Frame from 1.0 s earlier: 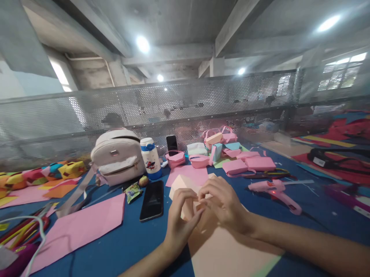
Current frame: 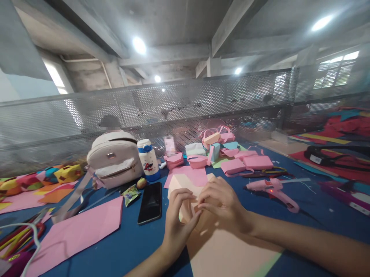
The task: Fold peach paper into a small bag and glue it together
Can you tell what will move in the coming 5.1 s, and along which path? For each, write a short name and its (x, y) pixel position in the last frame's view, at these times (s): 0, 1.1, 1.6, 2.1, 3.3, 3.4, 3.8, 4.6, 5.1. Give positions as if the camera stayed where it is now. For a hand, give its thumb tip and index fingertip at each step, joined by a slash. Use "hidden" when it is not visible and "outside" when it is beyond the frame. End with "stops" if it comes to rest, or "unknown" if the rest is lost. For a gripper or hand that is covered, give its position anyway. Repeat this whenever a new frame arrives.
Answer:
folded peach paper: (188, 200) (203, 203) (203, 206) (201, 203) (199, 208) (199, 209) (203, 204) (202, 204) (200, 206)
left hand: (199, 207)/(196, 200) (200, 183)/(205, 187) (203, 197)/(200, 203) (201, 192)/(202, 200) (183, 195)/(183, 204) (181, 197)/(181, 204) (164, 211)/(161, 224) (167, 228)/(166, 237) (185, 206)/(189, 202)
right hand: (199, 204)/(200, 205) (210, 188)/(200, 186) (205, 199)/(202, 198) (206, 196)/(205, 197) (206, 193)/(206, 197) (206, 191)/(207, 195) (212, 188)/(211, 191) (211, 190)/(211, 194) (207, 197)/(207, 199)

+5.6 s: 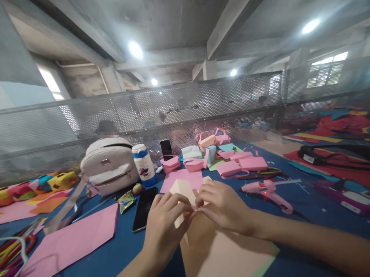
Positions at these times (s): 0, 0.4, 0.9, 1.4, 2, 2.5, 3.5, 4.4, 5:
folded peach paper: (192, 208) (193, 208) (195, 205) (192, 199) (191, 199) (192, 207) (195, 201) (202, 206) (202, 206)
left hand: (192, 209)/(192, 214) (188, 204)/(192, 209) (178, 154)/(176, 148) (177, 150)/(169, 145) (179, 153)/(173, 147) (183, 185)/(189, 184) (193, 199)/(196, 208) (159, 223)/(157, 237) (162, 226)/(162, 235)
right hand: (196, 207)/(198, 209) (200, 208)/(202, 211) (204, 214)/(204, 218) (199, 213)/(203, 216) (202, 212)/(202, 215) (200, 211)/(200, 214) (203, 199)/(205, 204) (213, 206)/(216, 214) (214, 207)/(217, 213)

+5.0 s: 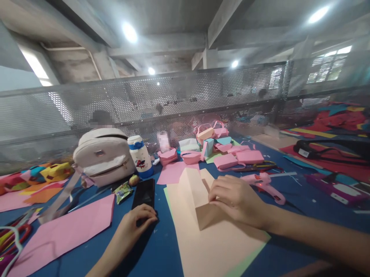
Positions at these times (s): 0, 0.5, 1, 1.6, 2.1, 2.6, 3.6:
left hand: (158, 216)/(158, 224) (157, 226)/(155, 231) (156, 225)/(155, 231) (154, 223)/(157, 228) (151, 258)/(142, 275) (146, 248)/(158, 239) (160, 195)/(159, 198)

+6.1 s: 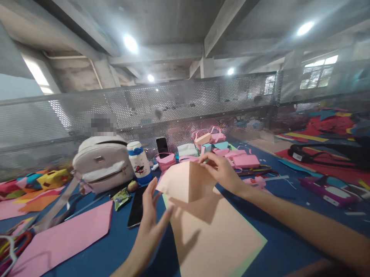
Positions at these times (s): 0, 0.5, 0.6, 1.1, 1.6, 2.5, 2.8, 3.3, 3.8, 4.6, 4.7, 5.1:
folded peach paper: (186, 181) (183, 175) (182, 178) (176, 177) (181, 184) (183, 185) stops
left hand: (168, 198)/(159, 184) (168, 178)/(177, 176) (169, 182)/(176, 177) (173, 190)/(173, 177) (186, 204)/(185, 183) (189, 221)/(191, 213) (188, 221)/(190, 212) (186, 226)/(189, 208) (186, 226)/(190, 214) (193, 222)/(193, 206) stops
right hand: (202, 165)/(201, 166) (200, 184)/(199, 183) (200, 188)/(197, 185) (198, 199)/(190, 194) (195, 207)/(182, 200) (196, 203)/(188, 204) (191, 207)/(188, 212) (192, 207)/(188, 211) (198, 207)/(191, 213) (203, 205)/(194, 207) (203, 204)/(193, 206) (197, 200)/(195, 199)

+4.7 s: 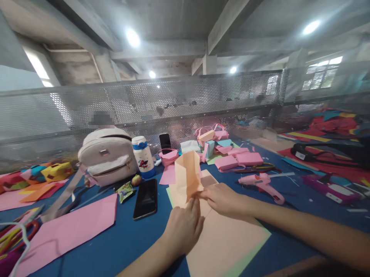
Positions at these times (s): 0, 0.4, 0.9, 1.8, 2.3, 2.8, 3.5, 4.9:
folded peach paper: (189, 182) (189, 181) (189, 182) (191, 185) (191, 186) (191, 186) (190, 187) (202, 197)
left hand: (200, 215)/(198, 199) (201, 216)/(199, 198) (202, 218)/(200, 201) (176, 198)/(179, 199) (154, 268)/(153, 276) unknown
right hand: (208, 198)/(198, 200) (201, 195)/(199, 194) (214, 200)/(204, 192) (215, 201)/(203, 189) (214, 200)/(202, 188) (213, 197)/(204, 192) (203, 179)/(202, 165) (204, 183)/(195, 178)

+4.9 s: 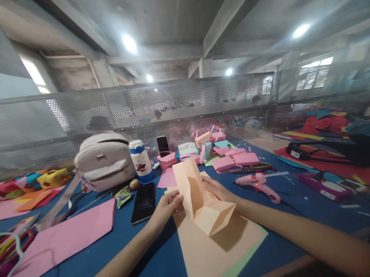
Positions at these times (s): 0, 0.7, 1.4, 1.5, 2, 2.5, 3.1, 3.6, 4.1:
folded peach paper: (198, 199) (176, 184) (174, 183) (174, 182) (173, 171) (181, 172) (172, 174) (174, 177) (174, 171)
left hand: (186, 194)/(185, 197) (178, 192)/(180, 196) (181, 193)/(184, 196) (181, 193)/(185, 196) (179, 191)/(180, 188) (181, 192)/(181, 186) (178, 189)/(178, 189) (182, 193)/(182, 190) (177, 189)/(179, 184)
right hand: (200, 184)/(191, 180) (188, 208)/(185, 191) (187, 189)/(183, 189) (188, 189)/(182, 190) (188, 189)/(185, 191) (185, 190)/(184, 194) (190, 187)/(183, 185) (194, 186)/(183, 186) (187, 189)/(185, 188)

